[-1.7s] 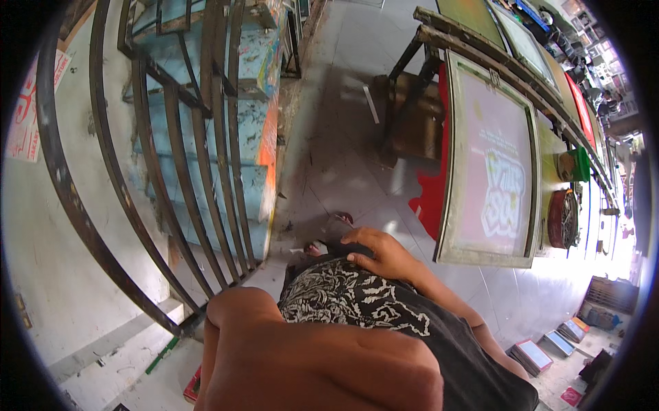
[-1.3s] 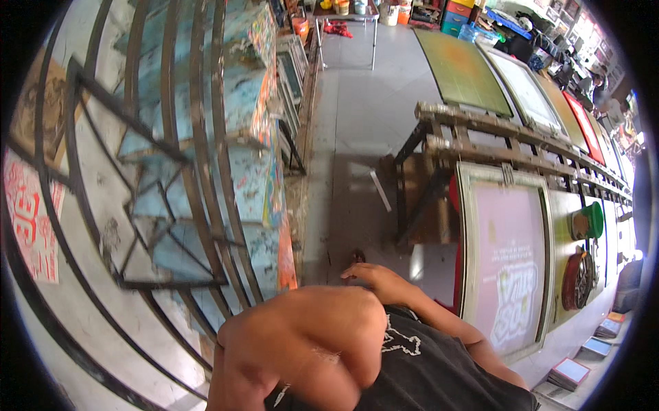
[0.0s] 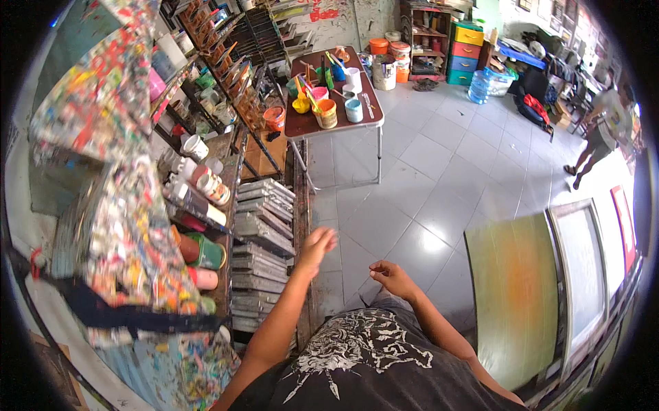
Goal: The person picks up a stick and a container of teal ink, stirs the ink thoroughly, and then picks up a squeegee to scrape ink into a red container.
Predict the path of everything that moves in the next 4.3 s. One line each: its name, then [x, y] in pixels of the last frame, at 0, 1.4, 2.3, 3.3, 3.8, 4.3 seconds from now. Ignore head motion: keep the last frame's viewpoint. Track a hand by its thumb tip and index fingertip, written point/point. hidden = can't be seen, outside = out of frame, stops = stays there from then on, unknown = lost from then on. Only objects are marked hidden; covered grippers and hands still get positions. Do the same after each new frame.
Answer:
teal ink container: [293, 89] [295, 92] [291, 69] [395, 53] [397, 42] [377, 35]
round teal lid: [292, 83] [292, 88] [284, 63] [395, 41] [395, 26] [373, 12]
left hand: [329, 232]/[334, 235] [298, 94]/[292, 91] [296, 75]/[282, 76] [401, 63]/[387, 57] [404, 45]/[390, 41] [384, 35]/[370, 35]
right hand: [374, 274]/[374, 270] [411, 167]/[415, 170] [423, 134]/[427, 136] [399, 55]/[395, 48] [402, 36]/[392, 31] [377, 9]/[370, 14]

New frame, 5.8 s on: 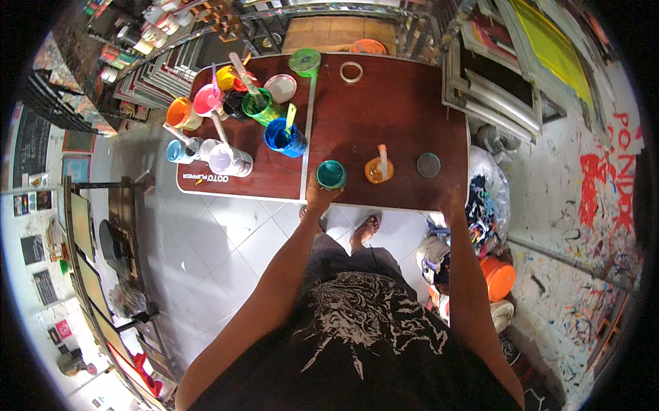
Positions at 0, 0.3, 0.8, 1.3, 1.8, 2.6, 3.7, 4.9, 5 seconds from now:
left hand: [343, 188]/[327, 173] [345, 190]/[329, 167] [260, 238]/[260, 241] [264, 236]/[264, 236] [251, 232]/[261, 239] [216, 229]/[232, 233] [283, 268]/[290, 276] [259, 277]/[263, 280] [256, 278]/[262, 281]
right hand: [454, 187]/[448, 183] [470, 198]/[465, 193] [408, 250]/[409, 252] [348, 237]/[345, 228] [344, 244]/[342, 235] unknown

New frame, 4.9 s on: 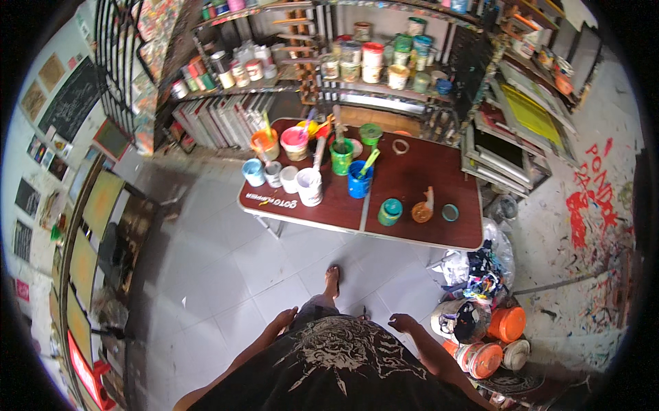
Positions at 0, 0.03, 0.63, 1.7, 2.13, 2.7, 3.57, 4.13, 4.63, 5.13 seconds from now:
left hand: [297, 307]/[296, 315] [294, 307]/[295, 316] [240, 304]/[247, 314] [192, 269]/[197, 275] [187, 228]/[188, 232] [126, 112]/[132, 112] [78, 119]/[80, 119] [147, 122]/[149, 126] [176, 230]/[178, 231] [183, 208]/[185, 211]
right hand: [387, 324]/[391, 320] [387, 324]/[390, 320] [346, 323]/[352, 321] [238, 252]/[243, 252] [236, 241]/[241, 242] [215, 220]/[221, 225] [237, 233]/[241, 236] [226, 228]/[228, 228] [233, 238]/[236, 236] [194, 131]/[195, 136]

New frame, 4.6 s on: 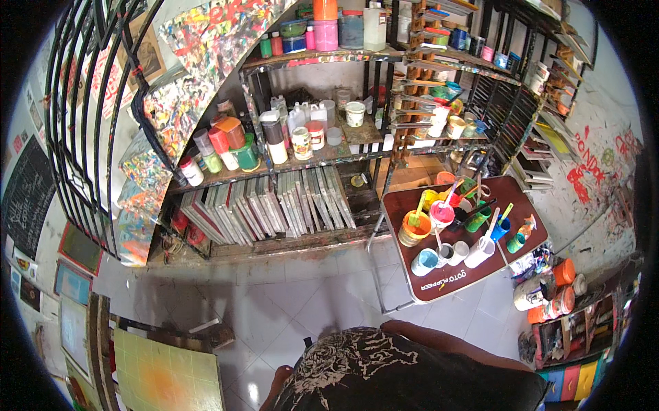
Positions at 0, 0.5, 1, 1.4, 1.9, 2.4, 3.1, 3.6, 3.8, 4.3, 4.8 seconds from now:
blue plastic stirring stick: hidden hidden hidden hidden [296, 16] [291, 213] [473, 347] [521, 367] [532, 358] [549, 326] [572, 303]
left hand: [295, 367]/[296, 367] [298, 338]/[298, 340] [286, 321]/[287, 323] [274, 292]/[277, 296] [275, 291]/[277, 296] [276, 230]/[296, 230] [484, 291]/[489, 318] [552, 327]/[550, 332] [556, 321]/[553, 329] [558, 285]/[562, 296] [576, 278]/[573, 280]
right hand: [385, 338]/[383, 334] [338, 237]/[334, 243] [295, 31]/[285, 39] [287, 13]/[278, 16] [289, 24]/[283, 28] [309, 274]/[308, 287] [455, 387]/[448, 395] [492, 404]/[483, 406] [509, 393]/[502, 395] [537, 355]/[534, 357] [568, 330]/[572, 322]

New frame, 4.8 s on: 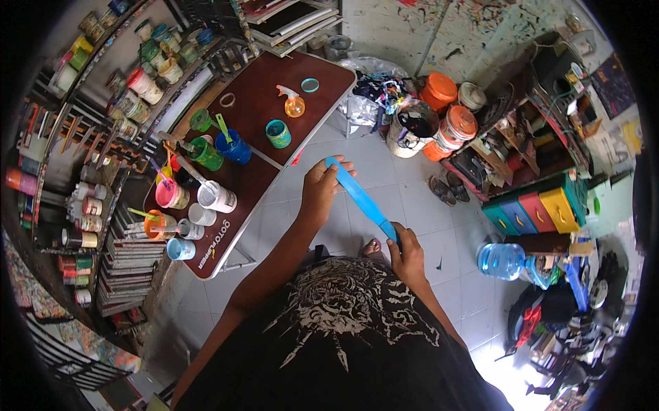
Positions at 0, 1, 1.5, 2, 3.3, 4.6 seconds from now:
teal ink container: [278, 134] [278, 134] [278, 134] [278, 134] [271, 127] [258, 108]
blue plastic stirring stick: [364, 200] [382, 187] [340, 142] [300, 139] [270, 77] [260, 52]
left hand: [335, 162]/[343, 160] [325, 153]/[331, 158] [284, 130]/[294, 131] [258, 156]/[263, 151] [286, 128]/[258, 130] [276, 105]/[240, 108]
right hand: [393, 241]/[394, 224] [415, 213]/[406, 205] [379, 157]/[373, 153] [337, 128]/[335, 131] [291, 58]/[282, 59] [262, 56]/[256, 57]

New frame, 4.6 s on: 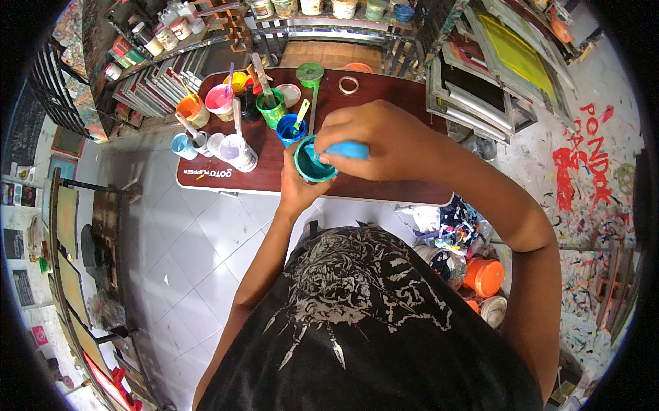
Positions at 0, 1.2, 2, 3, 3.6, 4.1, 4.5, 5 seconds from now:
teal ink container: [316, 160] [305, 147] [317, 153] [317, 140] [328, 130] [326, 131] [313, 134] [329, 141]
blue plastic stirring stick: [342, 151] [326, 142] [341, 120] [339, 126] [344, 77] [344, 89] [353, 133] [376, 123]
left hand: [334, 176]/[303, 140] [338, 171]/[305, 133] [338, 162]/[305, 126] [339, 159]/[307, 121] [344, 153]/[310, 114] [339, 148]/[302, 112] [339, 153]/[306, 111] [342, 164]/[310, 119]
right hand: [336, 162]/[331, 152] [277, 150]/[284, 151] [284, 141]/[283, 144] [285, 150]/[289, 145] [310, 61]/[304, 90] [336, 84]/[313, 108] [290, 152]/[294, 151] [314, 156]/[325, 152]

